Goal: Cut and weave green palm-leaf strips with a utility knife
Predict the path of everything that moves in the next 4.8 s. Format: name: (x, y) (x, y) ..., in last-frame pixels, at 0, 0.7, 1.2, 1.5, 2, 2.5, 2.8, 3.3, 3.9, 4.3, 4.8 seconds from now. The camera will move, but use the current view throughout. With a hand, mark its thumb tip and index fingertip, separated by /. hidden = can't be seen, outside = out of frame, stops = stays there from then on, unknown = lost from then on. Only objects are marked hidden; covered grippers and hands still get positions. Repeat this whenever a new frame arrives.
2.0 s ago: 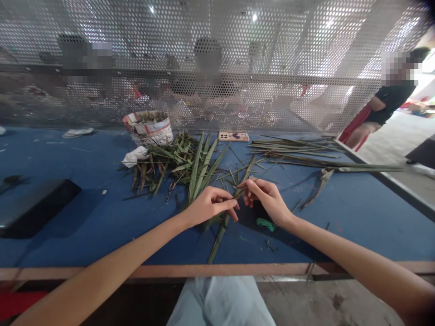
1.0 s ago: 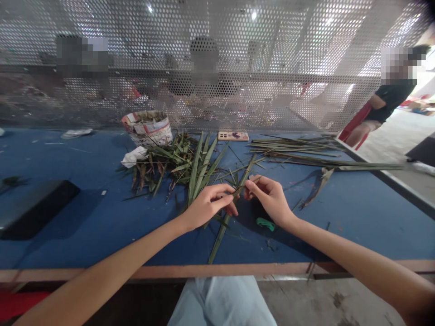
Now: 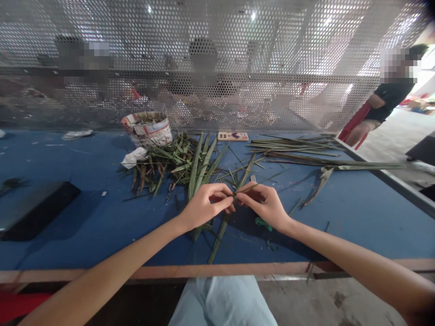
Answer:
left hand: (236, 200)/(237, 203) (234, 195)/(232, 199) (232, 195)/(231, 199) (236, 200)/(236, 204) (236, 203)/(238, 205) (237, 206)/(238, 208) (237, 207)/(238, 208) (237, 209)/(237, 216) (232, 195)/(231, 198) (231, 200)/(232, 202) (233, 196)/(234, 199)
right hand: (238, 195)/(236, 198) (240, 207)/(231, 194) (235, 218)/(229, 196) (242, 197)/(236, 195) (244, 184)/(246, 199) (240, 195)/(237, 197) (243, 196)/(234, 189) (241, 203)/(243, 190) (242, 208)/(234, 206) (241, 194)/(237, 195) (241, 196)/(234, 196)

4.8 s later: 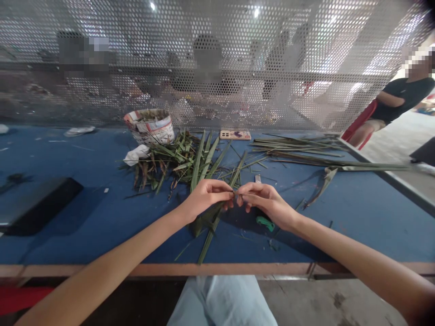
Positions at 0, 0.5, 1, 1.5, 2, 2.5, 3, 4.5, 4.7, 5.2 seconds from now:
green and black utility knife: (262, 214) (262, 214) (262, 214) (262, 214) (257, 189) (253, 185) (256, 178) (259, 176) stops
thin woven palm-leaf strip: (236, 195) (238, 193) (238, 195) (223, 180) (220, 179) (218, 176) (224, 177) (196, 155) hidden hidden
left hand: (236, 195)/(237, 197) (236, 193)/(231, 187) (244, 214)/(237, 213) (225, 180)/(227, 187) (223, 174)/(215, 186) (218, 171)/(211, 183) (226, 177)/(226, 187) (175, 146)/(199, 145) (153, 136)/(174, 137) (189, 147)/(200, 154)
right hand: (244, 194)/(237, 195) (240, 200)/(244, 198) (240, 200)/(250, 198) (250, 179)/(271, 191) (245, 189)/(254, 190) (247, 186)/(246, 178) (250, 180)/(252, 170) (253, 177)/(258, 175) stops

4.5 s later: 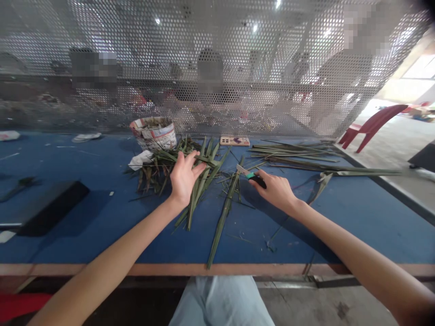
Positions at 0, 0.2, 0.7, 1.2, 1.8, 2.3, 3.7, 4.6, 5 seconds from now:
green and black utility knife: (258, 180) (256, 181) (257, 181) (259, 180) (260, 183) (260, 183) (284, 203) stops
pointed green palm leaf: (201, 183) (201, 183) (201, 183) (201, 183) (201, 183) (201, 179) (231, 188) (226, 184) (226, 181)
left hand: (179, 153)/(201, 151) (160, 143)/(178, 144) (192, 153)/(202, 160) (207, 176)/(201, 184) (206, 180)/(200, 182) (202, 181)/(200, 183) (230, 177)/(228, 178) (227, 178)/(228, 175) (226, 178)/(225, 177)
right hand: (252, 181)/(257, 179) (252, 182)/(257, 181) (252, 182)/(256, 179) (255, 180)/(257, 178) (254, 180)/(256, 178) (254, 179)/(255, 178) (230, 172)/(233, 181) (227, 176)/(227, 179) (228, 176)/(223, 178)

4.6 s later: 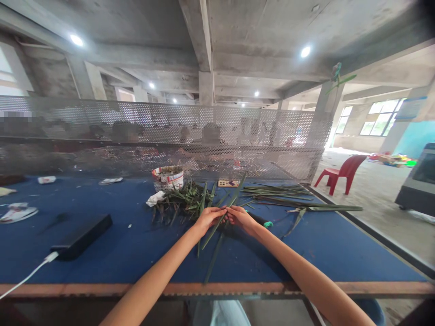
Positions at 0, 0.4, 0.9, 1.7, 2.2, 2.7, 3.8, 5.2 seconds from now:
pointed green palm leaf: (225, 213) (225, 210) (226, 212) (228, 210) (230, 205) (225, 221) (215, 246) (194, 209)
left hand: (226, 211)/(227, 209) (225, 211)/(225, 211) (228, 211)/(229, 213) (228, 212)/(229, 217) (229, 210)/(229, 212) (227, 217)/(229, 219) (233, 218)/(230, 226) (227, 212)/(231, 202)
right hand: (226, 209)/(226, 212) (226, 209)/(223, 211) (227, 207)/(227, 213) (228, 206)/(231, 215) (230, 203)/(229, 211) (232, 204)/(231, 208) (237, 199)/(236, 205) (242, 193)/(243, 200)

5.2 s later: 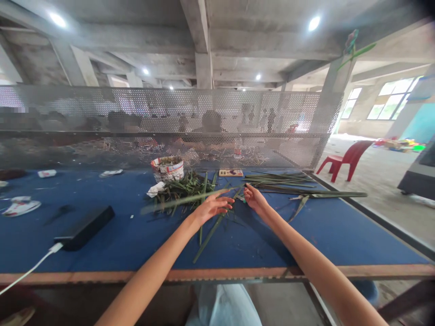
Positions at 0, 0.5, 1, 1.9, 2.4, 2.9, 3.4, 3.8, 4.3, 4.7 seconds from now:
green and black utility knife: (250, 205) (250, 205) (250, 205) (250, 205) (250, 205) (250, 205) (250, 205) (249, 205) (243, 205) (239, 217)
pointed green palm leaf: (194, 198) (214, 196) (214, 196) (210, 235) (208, 238) (199, 245) (194, 250) stops
left hand: (228, 201)/(231, 191) (214, 185)/(216, 194) (214, 187)/(217, 195) (230, 200)/(227, 209) (233, 205)/(227, 212) (232, 201)/(229, 208) (226, 197)/(227, 203) (222, 193)/(223, 199) stops
right hand: (243, 181)/(244, 188) (223, 209)/(230, 209) (217, 223)/(224, 227) (229, 196)/(234, 204) (240, 187)/(236, 193) (232, 193)/(236, 201) (238, 193)/(239, 195) (245, 201)/(250, 198) (241, 187)/(238, 193) (231, 195)/(230, 202)

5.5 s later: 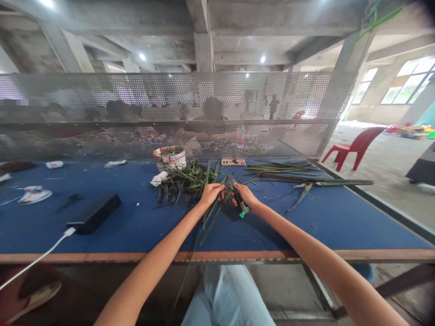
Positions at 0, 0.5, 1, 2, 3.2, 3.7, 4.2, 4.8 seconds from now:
pointed green palm leaf: (198, 235) (199, 234) (201, 232) (201, 226) stops
right hand: (232, 182)/(233, 191) (231, 183)/(231, 191) (233, 183)/(233, 190) (233, 187)/(236, 196) (232, 186)/(237, 195) (228, 190)/(230, 198) (231, 185)/(235, 193) (229, 189)/(233, 197)

